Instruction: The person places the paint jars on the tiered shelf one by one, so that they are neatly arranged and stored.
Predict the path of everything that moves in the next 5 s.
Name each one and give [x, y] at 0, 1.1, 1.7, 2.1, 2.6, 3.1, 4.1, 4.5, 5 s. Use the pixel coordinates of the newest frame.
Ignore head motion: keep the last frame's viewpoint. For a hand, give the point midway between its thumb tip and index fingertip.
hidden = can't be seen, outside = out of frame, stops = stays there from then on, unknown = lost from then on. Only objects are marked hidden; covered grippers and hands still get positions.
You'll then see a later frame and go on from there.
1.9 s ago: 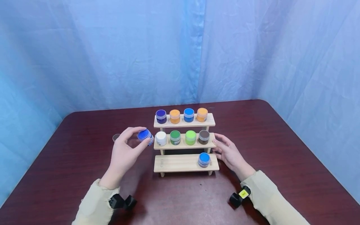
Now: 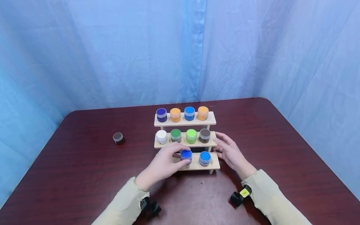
left hand: [194, 155] [198, 158] [198, 158] [197, 158] [195, 157] [190, 156] [166, 149] [152, 143] [134, 134]

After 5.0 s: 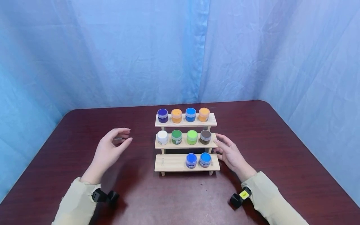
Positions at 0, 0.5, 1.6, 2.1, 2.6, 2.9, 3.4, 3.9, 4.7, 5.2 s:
dark brown paint jar: [119, 138] [119, 138] [119, 138] [118, 137] [118, 137] [119, 138] [119, 138] [120, 138] [124, 135] [129, 135]
left hand: [134, 134] [127, 131] [127, 132] [124, 134] [124, 135] [124, 136] [125, 136] [125, 136] [130, 133] [134, 132]

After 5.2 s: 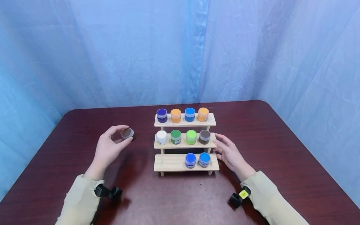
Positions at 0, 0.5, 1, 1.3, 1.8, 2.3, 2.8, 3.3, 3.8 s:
dark brown paint jar: [128, 134] [139, 133] [155, 139] [162, 146] [171, 155] [174, 160] stops
left hand: [133, 132] [144, 132] [160, 138] [168, 145] [177, 155] [181, 159] stops

